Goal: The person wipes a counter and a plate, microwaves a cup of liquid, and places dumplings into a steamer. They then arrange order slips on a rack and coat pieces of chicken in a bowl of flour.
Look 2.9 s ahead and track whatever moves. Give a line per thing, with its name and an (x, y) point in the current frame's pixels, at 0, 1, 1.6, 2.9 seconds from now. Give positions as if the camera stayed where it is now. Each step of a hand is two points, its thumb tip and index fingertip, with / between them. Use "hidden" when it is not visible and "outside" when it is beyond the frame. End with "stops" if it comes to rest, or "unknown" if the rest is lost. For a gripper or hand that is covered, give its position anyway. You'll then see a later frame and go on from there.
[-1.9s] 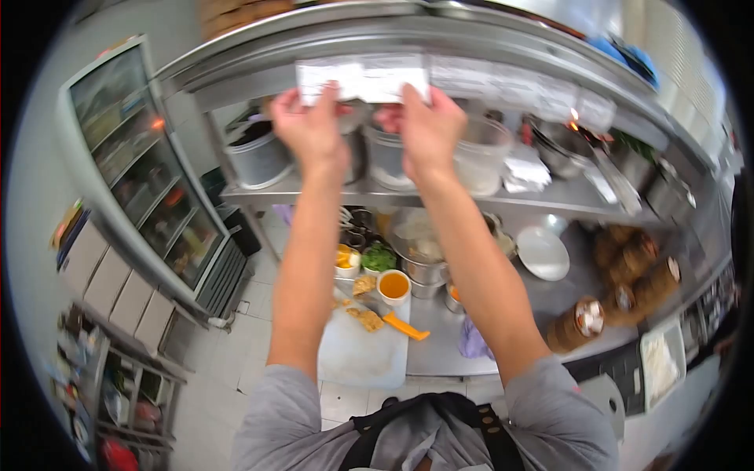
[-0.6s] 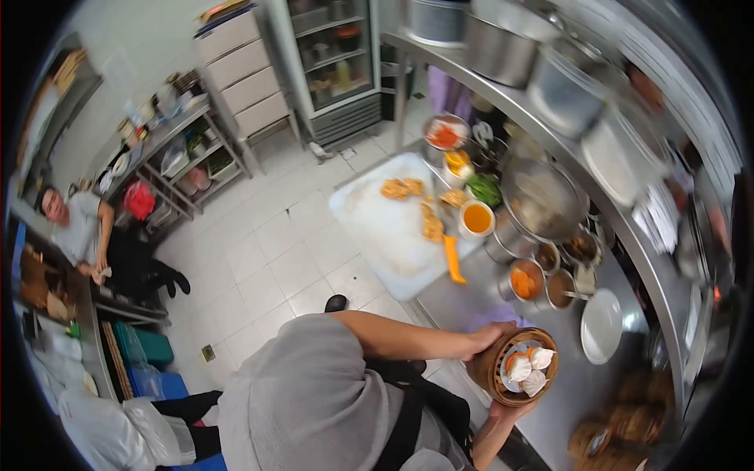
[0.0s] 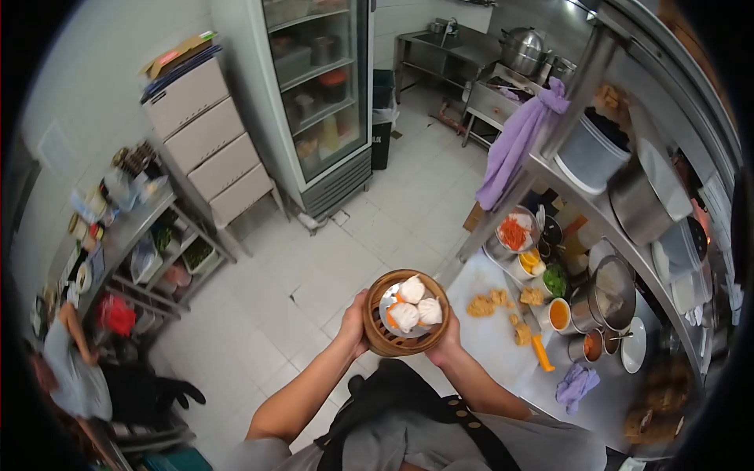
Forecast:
bamboo steamer with dumplings: (405, 312) (443, 82) (477, 47) (483, 46)
left hand: (367, 285)/(388, 290) (432, 69)/(440, 78) (471, 39)/(476, 47) (538, 30)/(539, 30)
right hand: (447, 297)/(424, 292) (462, 82)/(454, 83) (489, 47)/(483, 48) (490, 46)/(492, 48)

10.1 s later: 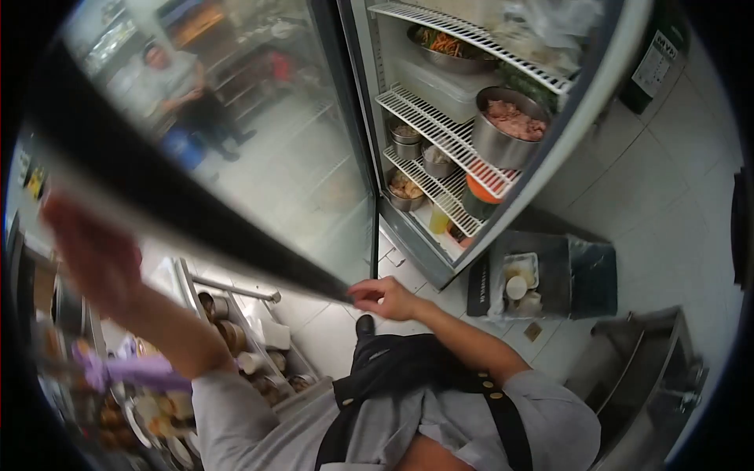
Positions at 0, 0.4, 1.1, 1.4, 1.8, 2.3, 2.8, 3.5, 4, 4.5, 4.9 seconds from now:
glass fridge door: (224, 147) (239, 163) (204, 93) (123, 144) (142, 153) (155, 159) (163, 163) stops
raw chicken fillet: hidden hidden hidden hidden (281, 226) (135, 239) (145, 292) (144, 294) (144, 294) (141, 294) (146, 289)
orange-handled knife: hidden hidden hidden hidden (151, 339) (151, 339) (151, 339) (140, 321) (147, 293) (151, 293) (137, 312)
left hand: (47, 233)/(61, 178) (80, 183)/(87, 155) (83, 211)/(88, 176) (308, 257)/(284, 130) (244, 210)/(249, 198) (143, 243)/(137, 240) (153, 277)/(149, 285) (148, 283)/(147, 286) (148, 283)/(148, 285) (145, 286)/(145, 286) (152, 280)/(152, 279)
right hand: (368, 294)/(356, 278) (406, 182)/(413, 175) (401, 303)/(408, 310) (413, 337)/(420, 338) (273, 232)/(278, 225) (139, 242)/(138, 243) (134, 309)/(134, 318) (128, 314)/(131, 321) (134, 289)/(138, 296) (137, 286)/(141, 292) (126, 303)/(126, 309)

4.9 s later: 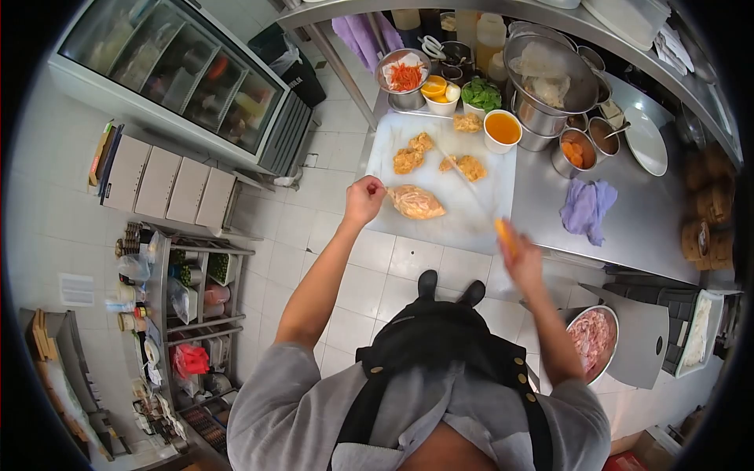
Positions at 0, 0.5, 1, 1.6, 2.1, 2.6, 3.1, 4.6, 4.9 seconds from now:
raw chicken fillet: (416, 201) (410, 203) (415, 204) (461, 214) (577, 172) (628, 198) (624, 204) (606, 208) (606, 208)
orange-handled knife: (481, 204) (490, 164) stops
steel bowl of flour: hidden hidden hidden hidden (659, 181) (653, 217) (653, 217) (653, 217) (632, 212)
purple wiping cloth: (587, 208) (587, 208) (587, 208) (587, 208) (587, 208) (587, 208) (587, 208) (578, 222) (592, 216)
left hand: (381, 187)/(380, 188) (379, 194)/(380, 192) (414, 191)/(441, 182) (496, 202)/(515, 186) (618, 149)/(626, 159) (663, 189)/(664, 186) (651, 198)/(653, 194) (581, 241)/(586, 221) (592, 231)/(599, 208)
right hand: (499, 239)/(501, 219) (434, 222)/(430, 192) (569, 135)/(573, 124) (569, 52)/(574, 47) (672, 209)/(673, 215) (664, 220)/(672, 217) (671, 198)/(669, 200) (656, 153)/(668, 139) (650, 242)/(648, 245)

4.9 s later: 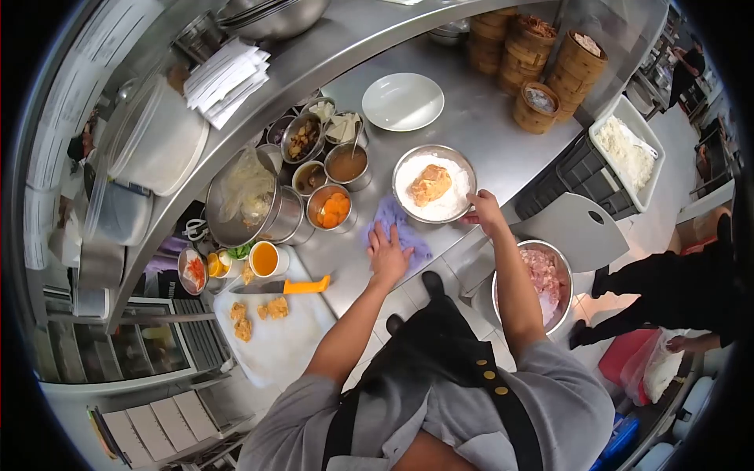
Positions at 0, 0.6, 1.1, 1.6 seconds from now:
raw chicken fillet: (430, 184) (430, 184) (448, 152) (434, 84)
steel bowl of flour: (434, 184) (452, 168) (468, 131) (454, 67)
purple wiping cloth: (397, 233) (408, 193) (434, 106) (488, 168)
left hand: (405, 246)/(394, 224) (394, 183)/(391, 167) (426, 109)/(428, 99) (474, 177)/(467, 163)
right hand: (471, 191)/(473, 193) (487, 177)/(487, 181) (503, 141)/(507, 146) (475, 79)/(473, 79)

